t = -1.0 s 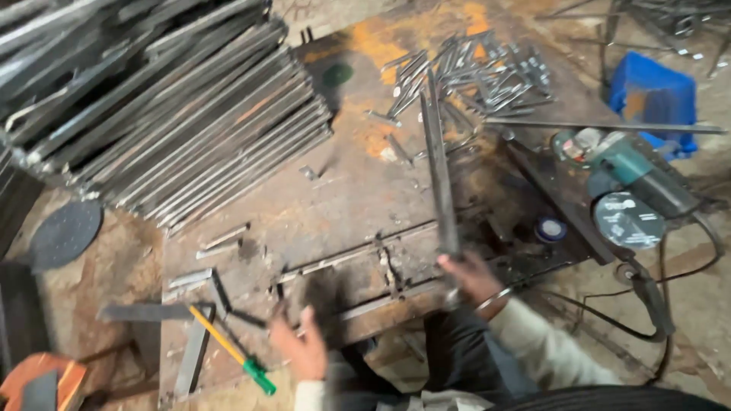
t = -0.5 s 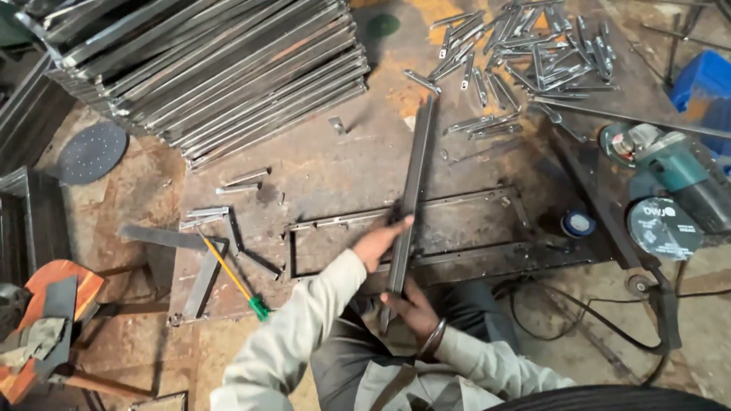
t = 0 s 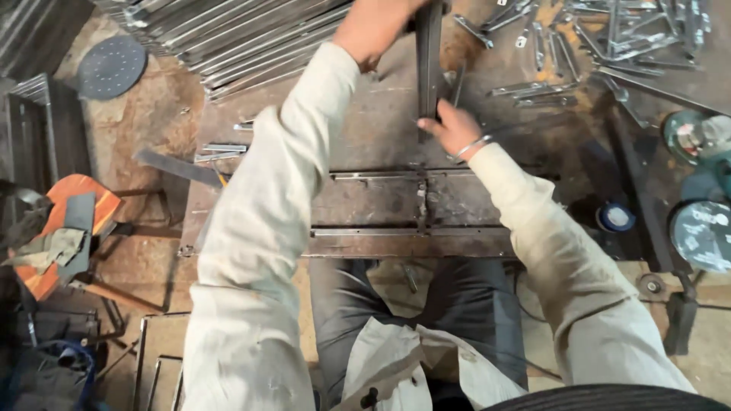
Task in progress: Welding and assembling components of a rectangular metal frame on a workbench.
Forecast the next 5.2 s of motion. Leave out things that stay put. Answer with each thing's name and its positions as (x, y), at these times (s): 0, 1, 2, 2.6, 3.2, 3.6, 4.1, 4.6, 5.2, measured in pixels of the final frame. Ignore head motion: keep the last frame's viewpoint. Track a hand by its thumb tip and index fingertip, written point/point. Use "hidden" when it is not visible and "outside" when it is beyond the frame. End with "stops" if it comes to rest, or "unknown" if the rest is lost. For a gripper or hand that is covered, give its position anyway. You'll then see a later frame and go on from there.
long square steel tube: (424, 57) outside outside (170, 85) (77, 242) (92, 255) (157, 207) (342, 84) (209, 186)
long square steel tube: (434, 57) outside outside (546, 17) (411, 163) (417, 154) (425, 59) (432, 88) (422, 157)
right hand: (419, 122)/(429, 106) (412, 105)/(422, 96) (412, 103)/(426, 96) (530, 121)/(539, 116) (430, 167)/(430, 151) (429, 159)/(435, 145) (426, 124)/(430, 113) (392, 124)/(386, 126) (434, 159)/(434, 146)

